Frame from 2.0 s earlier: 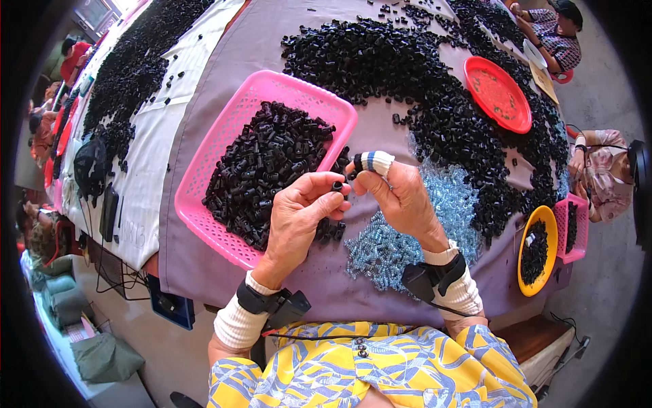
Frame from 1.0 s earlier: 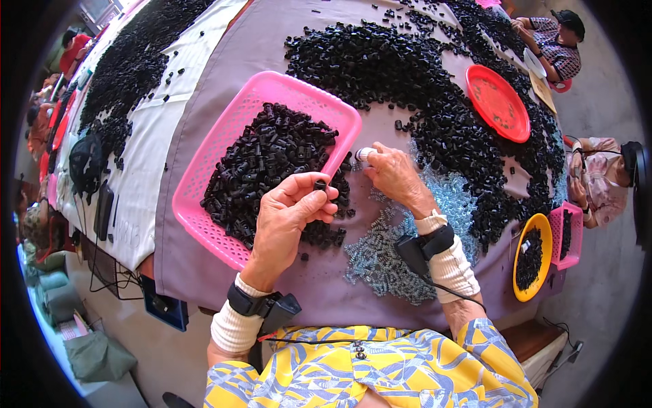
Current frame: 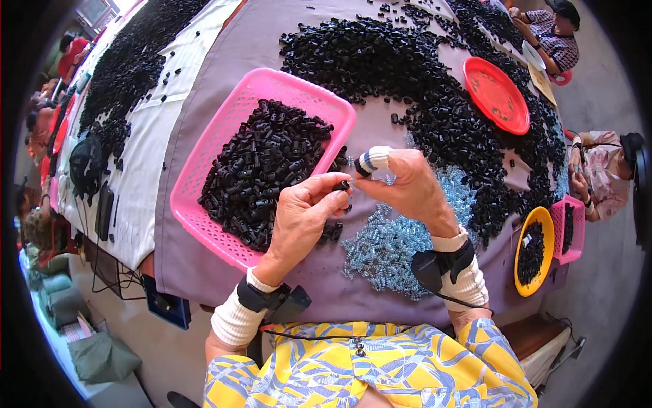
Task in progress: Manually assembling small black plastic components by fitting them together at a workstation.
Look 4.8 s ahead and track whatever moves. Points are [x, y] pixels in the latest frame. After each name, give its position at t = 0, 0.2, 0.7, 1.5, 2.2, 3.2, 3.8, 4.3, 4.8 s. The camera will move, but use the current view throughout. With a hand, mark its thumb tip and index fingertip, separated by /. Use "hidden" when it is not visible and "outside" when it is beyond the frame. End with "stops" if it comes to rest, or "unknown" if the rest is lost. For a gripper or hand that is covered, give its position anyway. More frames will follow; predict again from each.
black plastic cap: [342, 186] [341, 187] [332, 187] [332, 187] [323, 177] [341, 173] [345, 173] [345, 180] [350, 179]
black plastic plug piece: hidden hidden hidden hidden [355, 183] [354, 174] [354, 167] [353, 174] [358, 174]
left hand: [342, 192]/[347, 176] [339, 195]/[344, 177] [332, 194]/[338, 176] [335, 195]/[340, 177] [325, 184]/[329, 170] [348, 180]/[348, 163] [347, 183]/[351, 165] [346, 188]/[350, 170] [345, 186]/[353, 170]
right hand: [359, 180]/[363, 170] [352, 187]/[356, 177] [344, 182]/[342, 169] [342, 182]/[339, 173] [355, 194]/[355, 186] [365, 180]/[374, 178] [358, 176]/[366, 166] [363, 181]/[368, 176] [366, 178]/[371, 172]

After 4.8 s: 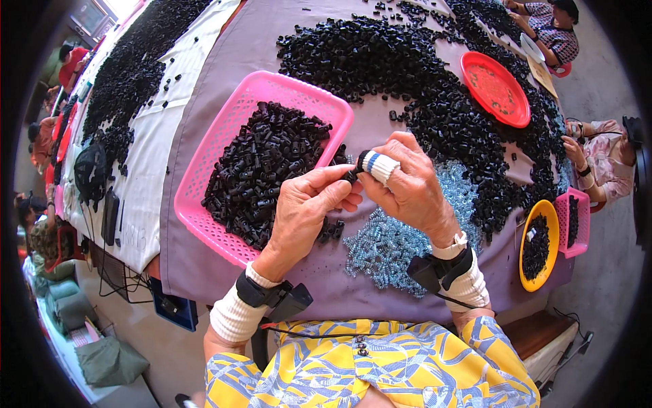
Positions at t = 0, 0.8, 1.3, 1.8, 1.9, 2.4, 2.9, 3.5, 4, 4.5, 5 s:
black plastic plug piece: [357, 171] [357, 178] [359, 177] [356, 179] [357, 177] [357, 178] [358, 175] [356, 180] [355, 180] [355, 186] [355, 185]
left hand: [345, 184]/[352, 168] [347, 190]/[352, 174] [349, 189]/[356, 173] [345, 191]/[350, 172] [346, 191]/[351, 172] [349, 190]/[352, 172] [347, 189]/[351, 174] [346, 193]/[350, 176] stops
right hand: [365, 176]/[369, 169] [369, 182]/[368, 174] [368, 179]/[372, 175] [363, 185]/[370, 182] [364, 184]/[370, 180] [363, 184]/[369, 177] [365, 182]/[372, 178] [371, 185]/[368, 185] [369, 187]/[372, 186] [367, 196]/[368, 187] [366, 194]/[368, 189]

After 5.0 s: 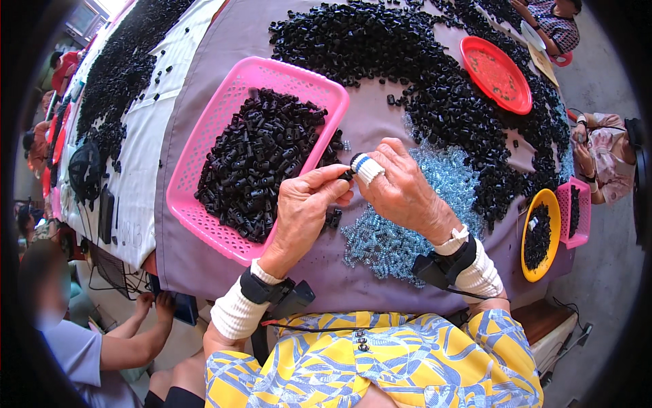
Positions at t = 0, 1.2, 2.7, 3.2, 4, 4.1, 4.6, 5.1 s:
black plastic cap: hidden hidden hidden hidden [337, 186] [331, 181] [301, 172] [309, 175]
left hand: [343, 183]/[346, 167] [336, 172]/[350, 176] [282, 165]/[279, 166] [267, 178]/[260, 158] [333, 194]/[332, 177] [330, 188]/[331, 174] [305, 178]/[302, 168] [311, 182]/[308, 173]
right hand: [363, 182]/[366, 176] [347, 185]/[361, 173] [359, 175]/[368, 168] [347, 192]/[345, 192] [342, 197]/[346, 177] [340, 193]/[345, 175] [336, 193]/[336, 191] [336, 193]/[337, 194]

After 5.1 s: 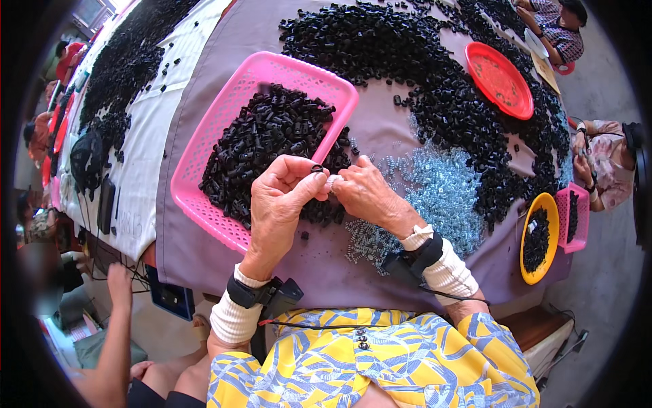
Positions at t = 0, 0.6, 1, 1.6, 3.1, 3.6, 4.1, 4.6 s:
clear blue plastic insert: hidden [359, 188] [360, 183] [364, 173] hidden hidden hidden hidden
left hand: [319, 175]/[316, 166] [358, 193]/[357, 184] [358, 187]/[357, 184] [357, 175]/[359, 181] [184, 94]/[195, 92] [162, 138]/[163, 137] [163, 152]/[161, 153] [162, 157]/[161, 160]
right hand: [340, 190]/[341, 190] [366, 195]/[371, 181] [365, 187]/[369, 190] [378, 174]/[382, 164] [273, 333]/[270, 324] [340, 324]/[343, 317] [307, 325]/[316, 315] [310, 328]/[315, 319]

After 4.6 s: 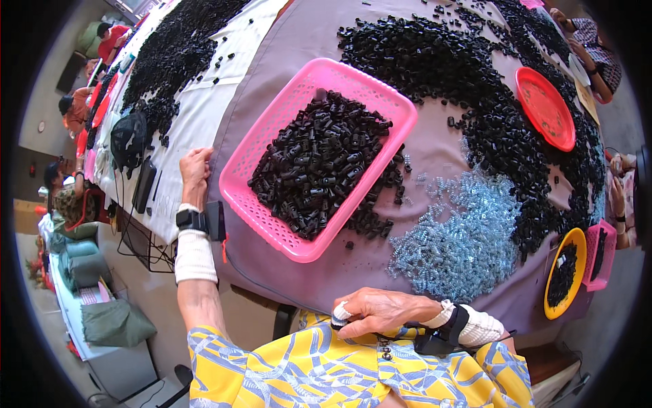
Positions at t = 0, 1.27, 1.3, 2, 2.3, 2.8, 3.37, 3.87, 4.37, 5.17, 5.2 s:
black plastic cap: hidden hidden hidden [416, 205] [402, 197] [403, 191] [395, 175] [397, 173] [401, 172] [393, 177] [396, 177]
left hand: [210, 147]/[209, 150] [541, 247]/[531, 246] [528, 243]/[517, 244] [411, 206]/[421, 184] [394, 198]/[404, 175] [399, 195]/[405, 178] [392, 178]/[396, 153] [394, 175]/[397, 151] [394, 172]/[401, 165] [388, 181]/[396, 173] [391, 181]/[397, 173]
right hand: [340, 334]/[345, 326] [406, 317]/[387, 302] [395, 318]/[380, 303] [441, 217]/[444, 209] [423, 201]/[424, 195] [419, 198]/[421, 199] [414, 187]/[408, 175] [413, 182]/[414, 175] [415, 178]/[414, 166] [413, 199]/[416, 184] [416, 199]/[418, 181]

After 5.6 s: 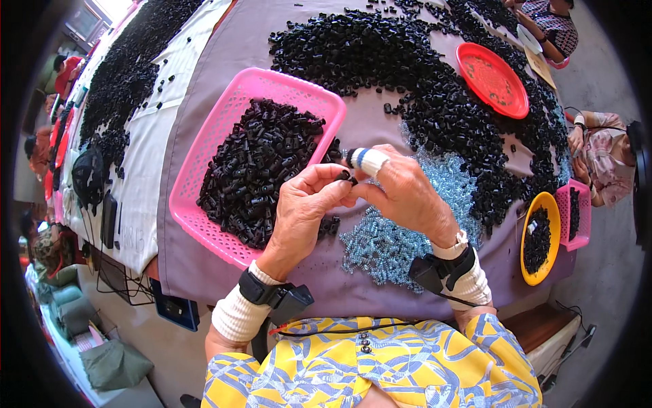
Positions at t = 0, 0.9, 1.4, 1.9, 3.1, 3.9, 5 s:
black plastic cap: [344, 176] [344, 175] [348, 180] [350, 183] [352, 180] [357, 184] [358, 177]
black plastic plug piece: [354, 181] [351, 168] [354, 176] [358, 179] [360, 176] [363, 182] [361, 169]
left hand: [343, 184]/[346, 171] [337, 182]/[345, 168] [340, 184]/[349, 171] [345, 188]/[354, 174] [350, 189]/[356, 172] [354, 193]/[359, 179] [345, 173]/[356, 168]
right hand: [355, 188]/[361, 174] [359, 176]/[364, 164] [363, 179]/[363, 171] [365, 183]/[371, 175] [375, 184]/[373, 181] [374, 194]/[375, 190] [358, 184]/[370, 171]

